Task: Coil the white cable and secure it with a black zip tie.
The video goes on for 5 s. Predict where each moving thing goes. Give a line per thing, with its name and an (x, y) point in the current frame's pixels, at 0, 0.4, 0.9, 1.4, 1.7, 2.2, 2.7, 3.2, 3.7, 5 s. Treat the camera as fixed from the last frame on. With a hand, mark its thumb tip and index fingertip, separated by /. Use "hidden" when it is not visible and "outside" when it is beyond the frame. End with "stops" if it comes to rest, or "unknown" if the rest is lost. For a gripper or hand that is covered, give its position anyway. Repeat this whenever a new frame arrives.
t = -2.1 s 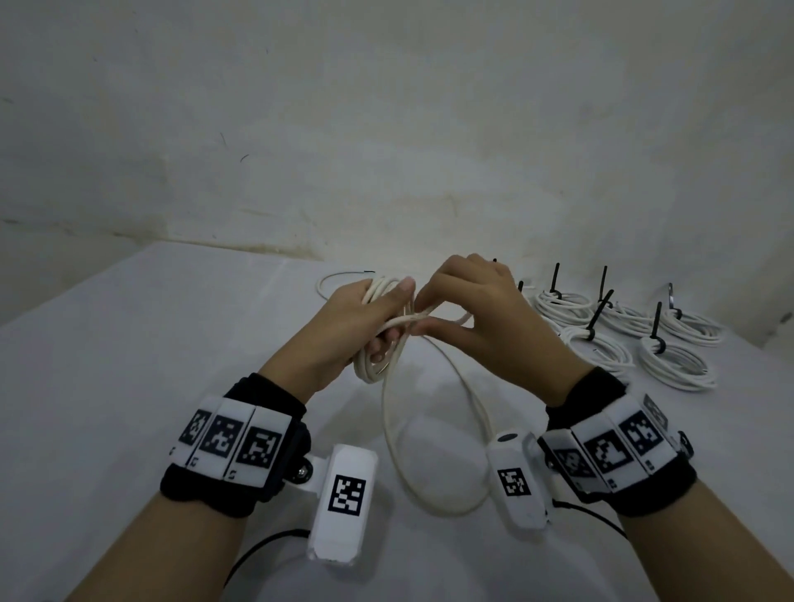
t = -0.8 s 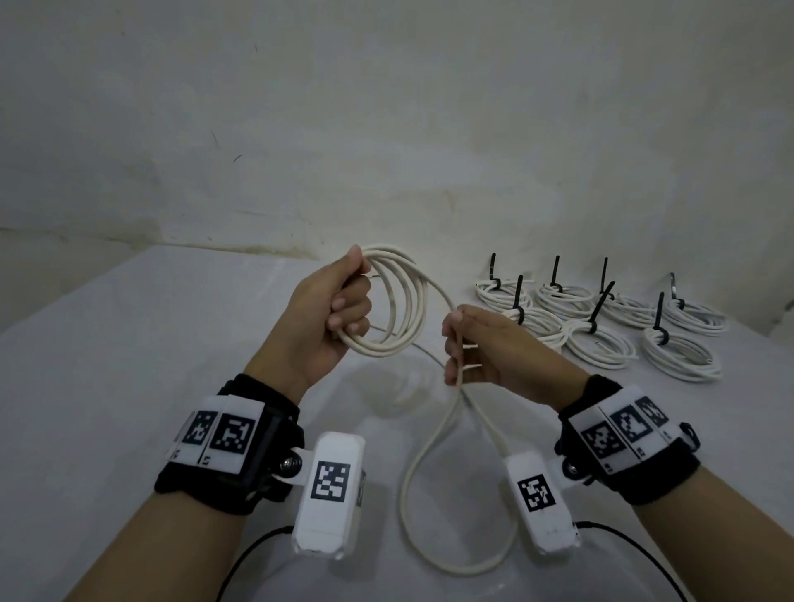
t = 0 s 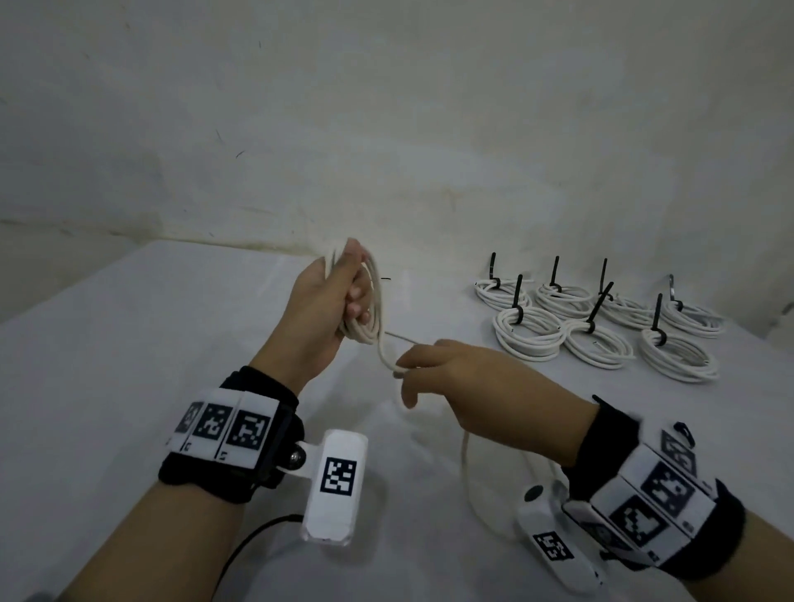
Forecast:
white cable: (365, 300) (405, 338) (414, 335) (411, 329) (415, 332) (422, 346) (429, 347) (446, 327) (483, 305) (449, 327)
left hand: (358, 239)/(371, 265) (421, 282)/(428, 314) (418, 277)/(425, 307) (409, 281)/(418, 299) (393, 260)/(430, 299) (417, 281)/(419, 312) (415, 283)/(438, 310) (404, 297)/(444, 331) (430, 362)/(426, 365) (389, 310)/(401, 305)
right hand: (462, 377)/(407, 399) (418, 338)/(445, 326) (442, 278)/(444, 267) (421, 322)/(407, 280) (440, 322)/(414, 298) (462, 289)/(422, 316) (462, 281)/(433, 315) (510, 262)/(501, 315) (553, 270)/(531, 315) (513, 285)/(493, 328)

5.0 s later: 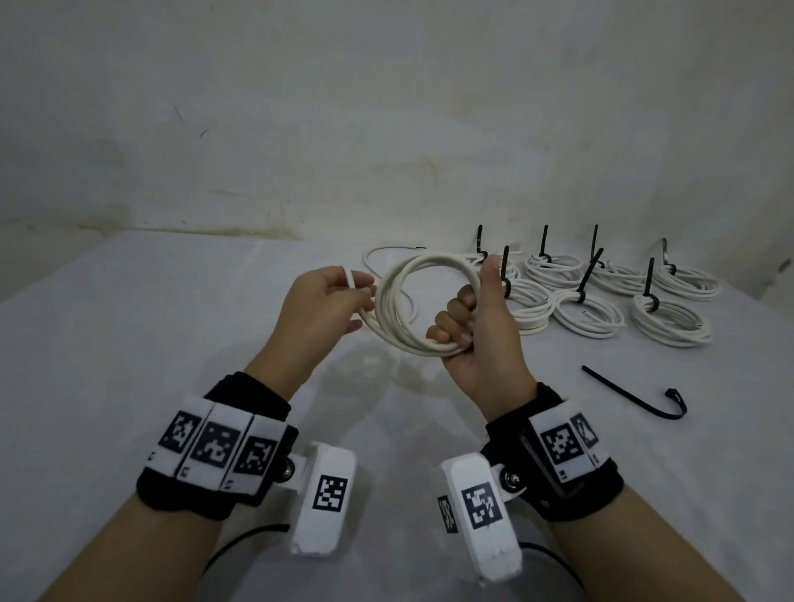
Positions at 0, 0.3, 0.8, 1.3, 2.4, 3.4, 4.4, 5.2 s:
white cable: (426, 304) (416, 315) (402, 337) (387, 340) (361, 283) (295, 264) (374, 332) (385, 339)
left hand: (363, 289)/(375, 284) (396, 258)/(397, 268) (389, 305)/(400, 307) (408, 279)/(398, 306) (319, 211)/(330, 247) (250, 205)/(270, 239) (371, 265)/(373, 296) (397, 288)/(388, 305)
right hand: (491, 255)/(472, 302) (471, 259)/(458, 311) (434, 264)/(441, 320) (402, 266)/(387, 258) (418, 251)/(399, 241) (380, 321)/(340, 326) (408, 303)/(413, 303) (421, 267)/(419, 271)

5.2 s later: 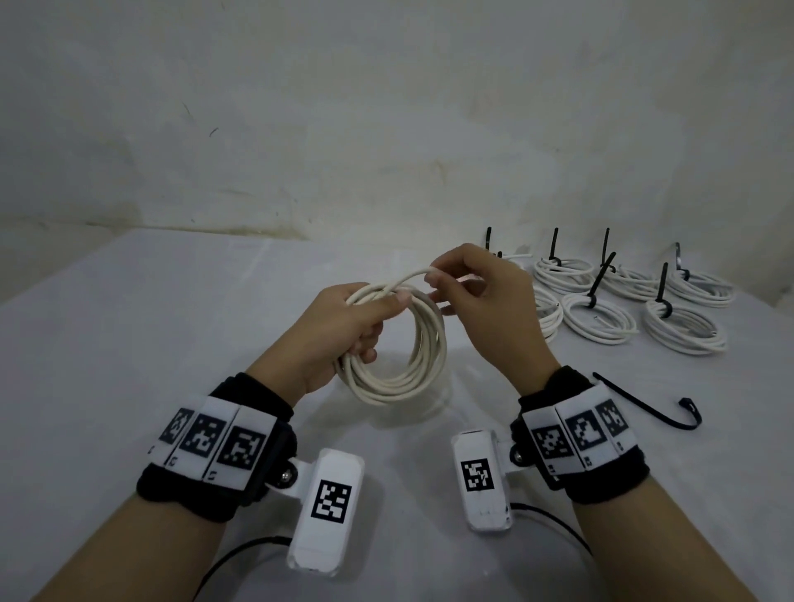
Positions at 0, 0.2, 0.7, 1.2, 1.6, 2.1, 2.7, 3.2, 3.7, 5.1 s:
white cable: (393, 343) (389, 324) (397, 331) (402, 328) (396, 333) (380, 317) (381, 307) (391, 311) (383, 297) (410, 327)
left hand: (406, 291)/(397, 308) (386, 262)/(376, 289) (390, 270)/(392, 257) (394, 264)/(397, 258) (393, 252)/(378, 304) (358, 243)/(343, 284) (353, 239)/(339, 280) (367, 241)/(351, 285) (346, 229)/(339, 276) (392, 269)/(386, 247)
right hand: (431, 270)/(428, 274) (410, 283)/(403, 260) (427, 301)/(399, 277) (428, 286)/(405, 258) (426, 293)/(398, 261) (429, 290)/(414, 282) (446, 282)/(447, 293) (448, 278)/(454, 272) (428, 298)/(435, 300) (429, 276)/(428, 284)

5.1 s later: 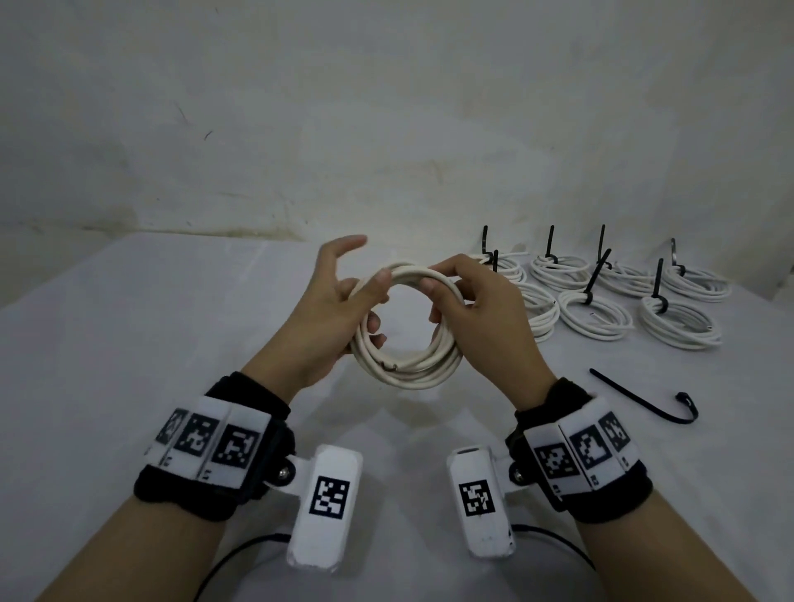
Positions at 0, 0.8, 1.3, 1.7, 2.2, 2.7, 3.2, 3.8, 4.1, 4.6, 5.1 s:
white cable: (407, 325) (407, 334) (422, 348) (424, 350) (425, 344) (430, 352) (420, 370) (415, 375) (412, 376) (407, 367) (407, 369)
black zip tie: (644, 402) (644, 402) (645, 402) (606, 368) (462, 258) (460, 294) (460, 300) (462, 287) (451, 291) (433, 290) (428, 296)
left hand: (388, 268)/(381, 246) (380, 270)/(409, 262) (400, 288)/(431, 280) (402, 289)/(433, 282) (400, 283)/(433, 274) (408, 293)/(439, 283) (437, 314)/(453, 299) (439, 313)/(450, 305) (424, 297)/(444, 308) (404, 283)/(429, 300) (413, 286)/(425, 303)
right hand: (425, 275)/(424, 283) (471, 265)/(461, 287) (630, 408)/(637, 392) (603, 368)/(612, 372) (468, 262)/(457, 267) (443, 300)/(459, 303) (434, 308)/(435, 308) (432, 299)/(430, 299) (432, 293)/(425, 294) (447, 283)/(451, 276) (441, 291)/(434, 276)

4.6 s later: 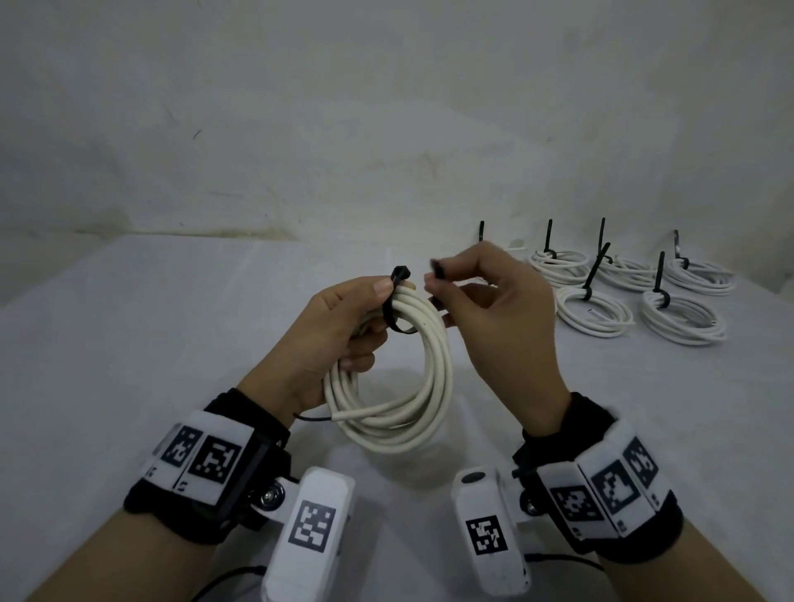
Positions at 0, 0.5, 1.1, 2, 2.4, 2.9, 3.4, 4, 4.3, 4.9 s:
white cable: (390, 370) (391, 372) (386, 380) (385, 391) (390, 386) (379, 389) (379, 398) (387, 333) (405, 328) (389, 302)
black zip tie: (402, 292) (400, 297) (403, 309) (420, 326) (426, 317) (419, 327) (428, 326) (365, 233) (371, 231) (351, 207)
left hand: (387, 283)/(411, 300) (396, 286)/(410, 303) (400, 299)/(415, 323) (413, 321)/(424, 331) (413, 318)/(423, 325) (418, 325)/(419, 316) (419, 337)/(436, 325) (364, 257)/(377, 255) (368, 260)/(389, 266) (343, 248)/(369, 276)
right hand: (432, 281)/(436, 274) (426, 291)/(418, 274) (428, 295)/(419, 286) (423, 290)/(428, 297) (431, 285)/(444, 295) (428, 290)/(446, 302) (451, 279)/(471, 294) (396, 344)/(405, 267) (419, 314)/(415, 259) (392, 341)/(396, 331)

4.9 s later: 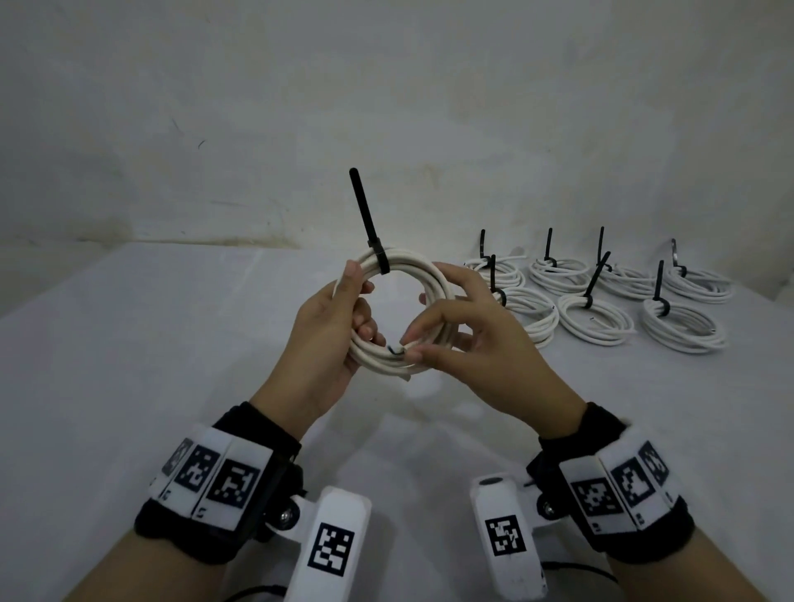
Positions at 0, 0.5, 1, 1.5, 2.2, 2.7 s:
white cable: (397, 313) (410, 318) (420, 307) (486, 312) (776, 360) (764, 336)
black zip tie: (370, 223) (389, 226) (388, 215) (449, 227) (749, 286) (737, 299)
left hand: (352, 259)/(377, 287) (366, 263)/(388, 292) (367, 259)/(399, 279) (444, 271)/(474, 286) (675, 363)/(680, 379) (675, 410)/(682, 374)
right hand: (400, 351)/(405, 341) (406, 350)/(413, 344) (434, 303)/(449, 255) (525, 267)/(506, 282) outside (792, 317)/(782, 335)

